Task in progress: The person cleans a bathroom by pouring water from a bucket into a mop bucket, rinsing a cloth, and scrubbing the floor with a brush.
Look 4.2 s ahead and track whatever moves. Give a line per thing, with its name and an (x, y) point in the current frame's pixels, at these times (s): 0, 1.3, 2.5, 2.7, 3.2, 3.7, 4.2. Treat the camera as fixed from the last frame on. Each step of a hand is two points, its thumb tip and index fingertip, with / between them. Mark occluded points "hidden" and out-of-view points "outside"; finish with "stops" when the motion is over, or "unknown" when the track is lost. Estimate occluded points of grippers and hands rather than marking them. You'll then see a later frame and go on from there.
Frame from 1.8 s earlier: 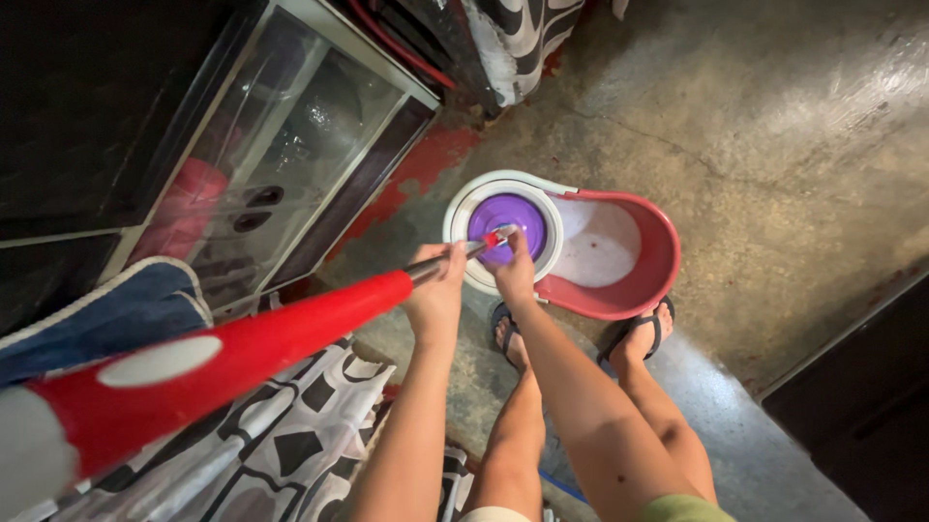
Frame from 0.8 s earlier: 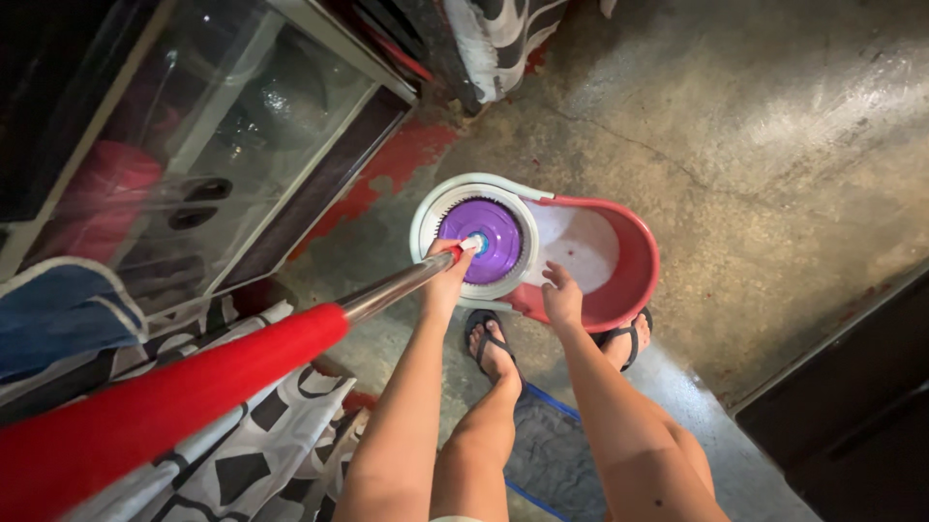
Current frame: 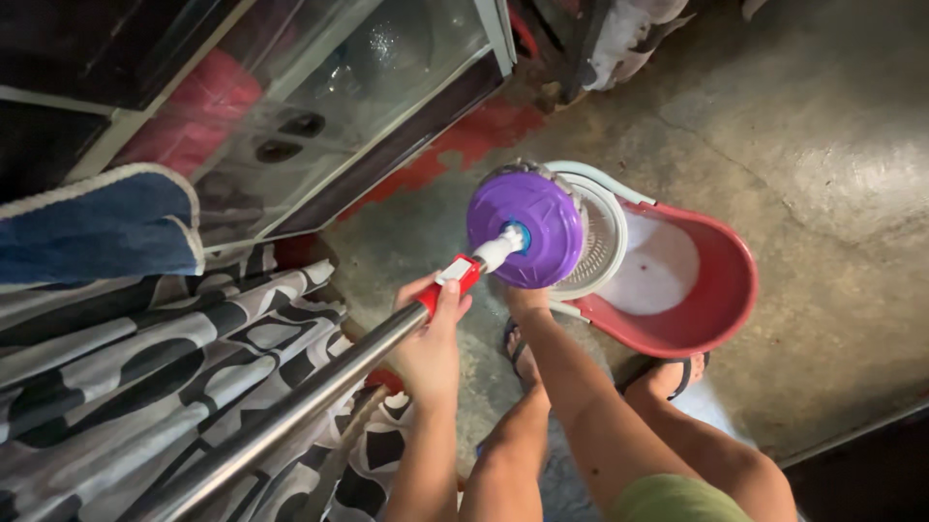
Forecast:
spin mop with red handle and purple head: (370, 348) outside hidden hidden hidden hidden hidden
red mop bucket with white spinner basket: (627, 264) (859, 350) hidden hidden hidden hidden hidden
left hand: (449, 285)/(441, 278) outside/(884, 362) unknown
right hand: (499, 266)/(500, 250) (882, 289)/(822, 312) unknown

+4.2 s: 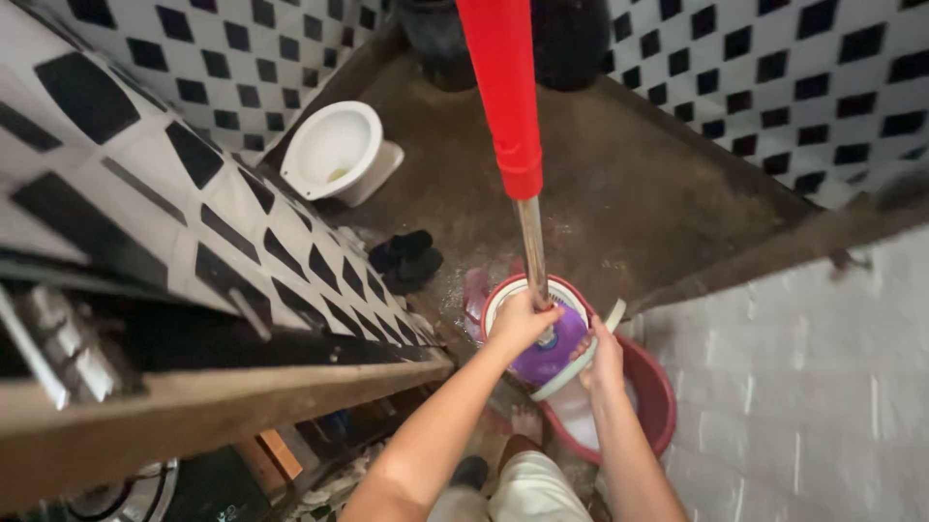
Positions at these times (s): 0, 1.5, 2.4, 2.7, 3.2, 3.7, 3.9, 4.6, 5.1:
spin mop with red handle and purple head: (530, 229) (393, 182) (400, 169) (380, 165) (348, 157) (390, 113) (445, 82) (624, 41) (646, 59)
red mop bucket with white spinner basket: (581, 374) (476, 154) (460, 134) stops
left hand: (561, 314)/(545, 310) (424, 140)/(419, 151) (426, 125)/(422, 137) (421, 121)/(415, 133) (417, 124)/(411, 139) (465, 117)/(454, 133) (483, 110)/(483, 117) (606, 58)/(598, 56) (621, 42)/(616, 43)
right hand: (596, 316)/(592, 331) (464, 140)/(465, 141) (468, 105)/(471, 87) (465, 119)/(459, 98) (441, 141)/(427, 123) (461, 118)/(434, 94) (469, 92)/(471, 80) (601, 49)/(604, 58) (628, 48)/(630, 57)

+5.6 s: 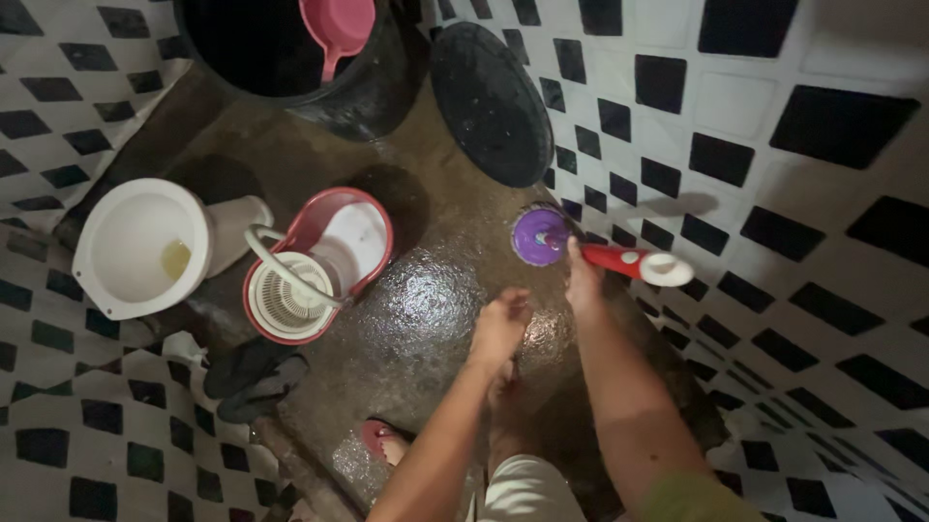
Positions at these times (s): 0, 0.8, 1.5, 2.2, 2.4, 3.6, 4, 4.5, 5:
red mop bucket with white spinner basket: (319, 264) (319, 264) (319, 264) (328, 260) (339, 264) (300, 219) (284, 210) (288, 224) (305, 232)
left hand: (529, 307)/(527, 290) (501, 315)/(499, 299) (312, 323)/(310, 307) (286, 295)/(271, 276) (290, 306)/(272, 287) (313, 278)/(304, 267) (274, 198)/(268, 206) (276, 199)/(275, 208) (277, 205)/(278, 211)
right hand: (570, 237)/(579, 245) (548, 258)/(565, 252) (401, 284)/(410, 271) (354, 317)/(356, 326) (356, 316)/(359, 313) (331, 198)/(347, 202) (370, 193)/(380, 200) (409, 214)/(413, 210) (412, 206)/(412, 202)

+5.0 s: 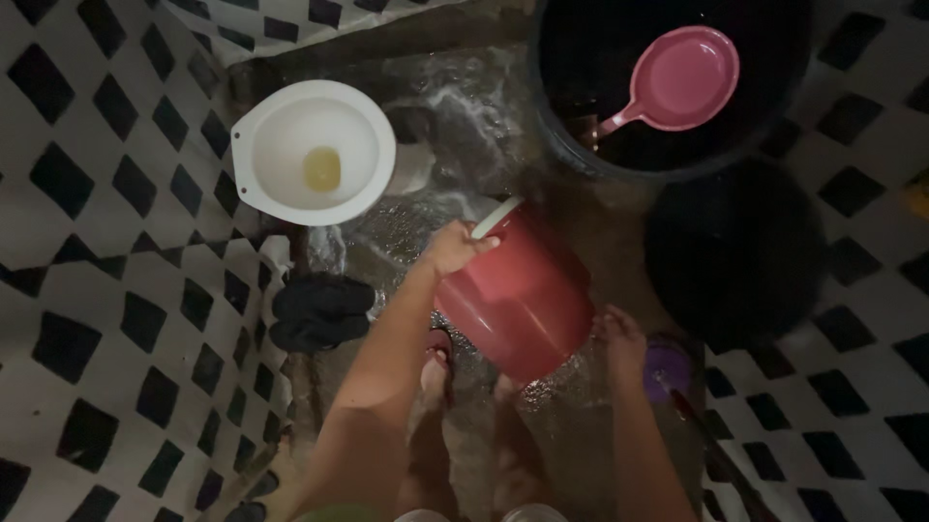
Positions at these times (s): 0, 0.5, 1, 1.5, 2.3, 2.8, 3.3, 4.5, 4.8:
red mop bucket with white spinner basket: (514, 294) (524, 322) (512, 305) (468, 157) (483, 130) stops
pink plastic water dipper: (682, 80) (682, 80) (682, 80) (682, 80) (689, 103) (648, 89) (625, 42) (589, 87) (592, 59)
left hand: (499, 244)/(486, 238) (516, 256)/(495, 249) (506, 242)/(497, 233) (499, 245)/(497, 235) (543, 223)/(528, 200) (559, 201)/(548, 185) (551, 167)/(547, 154) (502, 219)/(498, 198) (507, 219)/(501, 199)
right hand: (608, 316)/(606, 306) (624, 317)/(622, 306) (604, 318)/(603, 307) (560, 265)/(562, 255) (611, 140)/(609, 144) (613, 137)/(620, 137) (643, 125)/(650, 123) (620, 169)/(625, 170) (607, 150)/(611, 145)

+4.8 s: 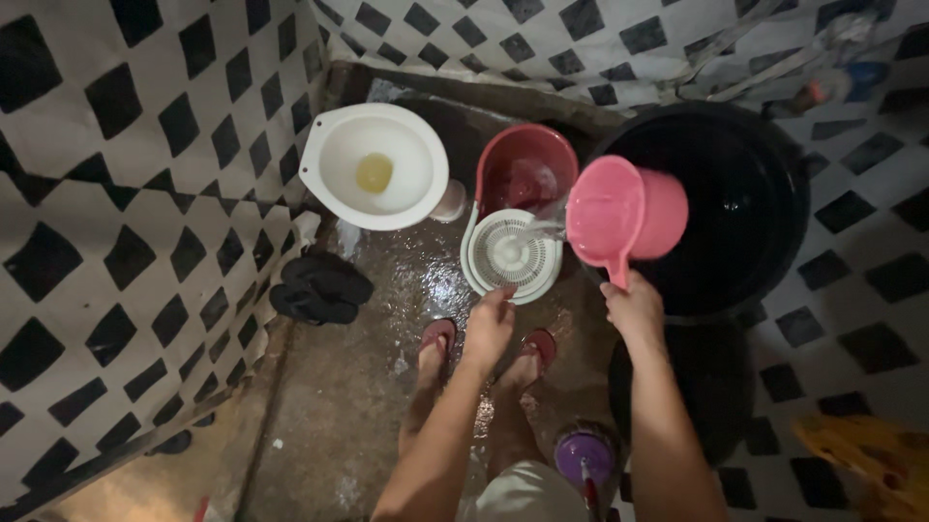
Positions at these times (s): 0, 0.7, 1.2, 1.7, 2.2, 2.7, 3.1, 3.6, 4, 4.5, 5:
pink plastic water dipper: (621, 213) (720, 199) (799, 244) (759, 249) (730, 243) (639, 235) (635, 199) (604, 168) (605, 207) (665, 186) (624, 224)
blue faucet handle: (862, 77) (862, 77) (871, 95) (849, 86) (864, 85) (864, 85) (864, 85) (864, 85) hidden hidden hidden
left hand: (509, 306)/(511, 289) (704, 183)/(720, 166) (828, 162)/(831, 109) (810, 121)/(808, 116) (775, 154)/(775, 146) (563, 278)/(560, 271) (541, 277)/(543, 269) (508, 281)/(512, 273) (497, 292)/(498, 282) (495, 301)/(497, 291) (488, 310)/(487, 310)
right hand: (605, 285)/(610, 281) (651, 279)/(670, 257) (704, 299)/(719, 299) (681, 294)/(686, 295) (664, 286)/(671, 281) (603, 268)/(617, 265) (625, 267)/(630, 266) (600, 240)/(606, 233) (602, 285)/(618, 276) (611, 271)/(627, 270) (604, 289)/(607, 286)

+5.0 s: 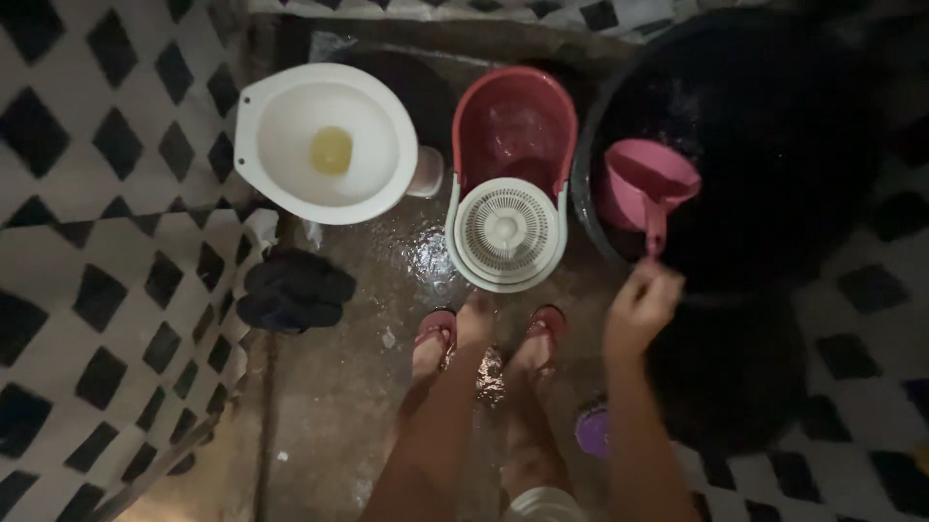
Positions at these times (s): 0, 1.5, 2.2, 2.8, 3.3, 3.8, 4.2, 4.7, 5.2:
spin mop with red handle and purple head: (594, 432) (594, 432) (594, 432) (594, 432) (594, 432) (594, 432) (594, 432) (627, 511) outside
red mop bucket with white spinner basket: (511, 178) (445, 303) (413, 337) outside outside outside outside stops
pink plastic water dipper: (647, 184) (693, 184) stops
left hand: (490, 299)/(488, 298) (510, 274)/(500, 279) (521, 362)/(503, 348) outside outside outside (559, 517)/(573, 509) outside outside
right hand: (633, 273)/(636, 269) (536, 309)/(531, 316) (466, 370)/(458, 376) (465, 501)/(455, 496) outside outside outside outside outside

